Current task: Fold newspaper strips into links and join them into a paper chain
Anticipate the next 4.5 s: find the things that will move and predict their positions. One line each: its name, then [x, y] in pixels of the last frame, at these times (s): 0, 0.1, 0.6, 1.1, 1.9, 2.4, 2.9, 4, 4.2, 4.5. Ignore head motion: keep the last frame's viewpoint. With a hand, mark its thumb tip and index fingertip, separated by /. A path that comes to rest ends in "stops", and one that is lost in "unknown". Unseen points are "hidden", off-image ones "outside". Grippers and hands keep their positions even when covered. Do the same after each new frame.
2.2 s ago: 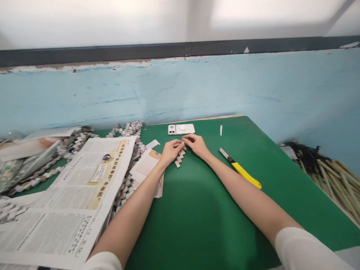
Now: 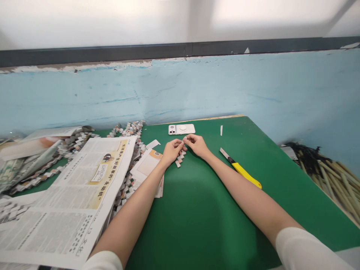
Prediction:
small folded paper link: [184, 142] [184, 142] [184, 142] [184, 142] [181, 141] [180, 142] [180, 142] [180, 144] [181, 143] [188, 134]
left hand: [186, 142]/[184, 145] [186, 142]/[185, 145] [186, 141]/[185, 144] [185, 141]/[185, 144] [182, 140]/[181, 142] [179, 138]/[179, 140] [180, 138]/[179, 140] [180, 146]/[184, 139] [180, 142]/[183, 137] [179, 142]/[181, 140]
right hand: [183, 140]/[184, 142] [184, 140]/[185, 141] [184, 139]/[185, 141] [184, 141]/[187, 145] [182, 142]/[183, 141] [181, 143]/[182, 141] [182, 142]/[183, 142] [180, 146]/[184, 153] [182, 142]/[184, 149] [189, 133]/[187, 135]

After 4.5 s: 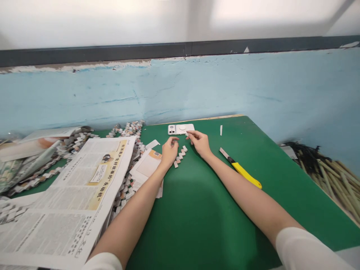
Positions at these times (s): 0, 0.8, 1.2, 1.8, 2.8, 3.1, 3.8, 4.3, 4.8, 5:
short zigzag paper chain: [180, 156] [180, 152] [176, 148] [173, 146] [177, 148] stops
small folded paper link: [187, 134] [192, 132] [191, 133] [191, 134] [186, 137] [182, 138] stops
left hand: [178, 142]/[180, 140] [183, 142]/[182, 139] [177, 138]/[175, 136] [176, 138]/[173, 136] [178, 138]/[178, 136] [179, 139]/[178, 136] [180, 139]/[179, 135] [181, 140]/[182, 136] stops
right hand: [188, 133]/[186, 134] [189, 133]/[191, 133] [189, 133]/[188, 131] [187, 135]/[187, 133] [184, 137]/[186, 141] [183, 141]/[183, 143] [184, 141]/[183, 144] stops

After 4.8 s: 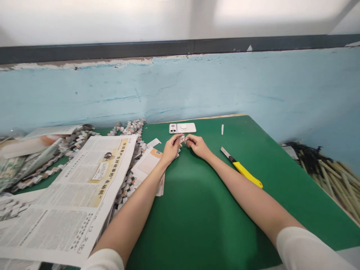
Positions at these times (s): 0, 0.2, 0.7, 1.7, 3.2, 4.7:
left hand: [181, 139]/[184, 135] [181, 139]/[184, 135] [183, 141]/[186, 138] [186, 142]/[184, 137] [187, 143]/[183, 137] [186, 142]/[183, 144]

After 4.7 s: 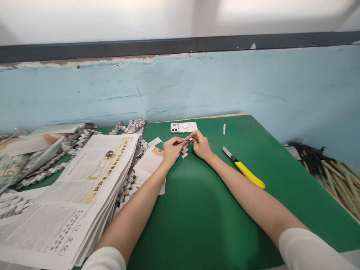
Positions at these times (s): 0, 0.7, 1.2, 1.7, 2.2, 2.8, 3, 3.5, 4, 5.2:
short zigzag paper chain: [184, 149] [180, 148] [173, 148] [174, 147] [175, 149] [178, 148] [178, 149] [174, 143] stops
left hand: [187, 141]/[184, 143] [182, 137]/[178, 134] [175, 133]/[173, 135] [177, 136]/[173, 136] [176, 136]/[171, 136] [178, 134]/[173, 137] [178, 134]/[173, 137] [173, 133]/[175, 132] [175, 131]/[170, 135] [179, 137]/[173, 135]

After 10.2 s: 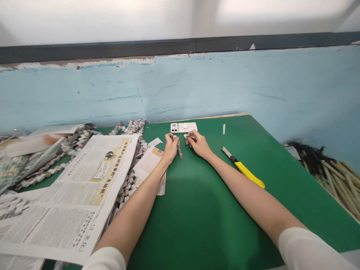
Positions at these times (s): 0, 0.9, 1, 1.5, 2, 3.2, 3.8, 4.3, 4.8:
short zigzag paper chain: [179, 149] [185, 147] [185, 147] [186, 147] [185, 146] [185, 146] [187, 147] stops
left hand: [179, 137]/[173, 137] [182, 137]/[176, 138] [183, 137]/[177, 138] [182, 136]/[177, 138] [179, 135]/[178, 140] [180, 135]/[179, 140] [179, 137]/[182, 140] stops
right hand: [187, 138]/[188, 138] [187, 138]/[188, 138] [187, 138]/[187, 138] [187, 138]/[186, 139] [184, 143]/[182, 144] [184, 144]/[179, 144] [187, 140]/[183, 142] [187, 139]/[184, 141] [186, 138]/[185, 139]

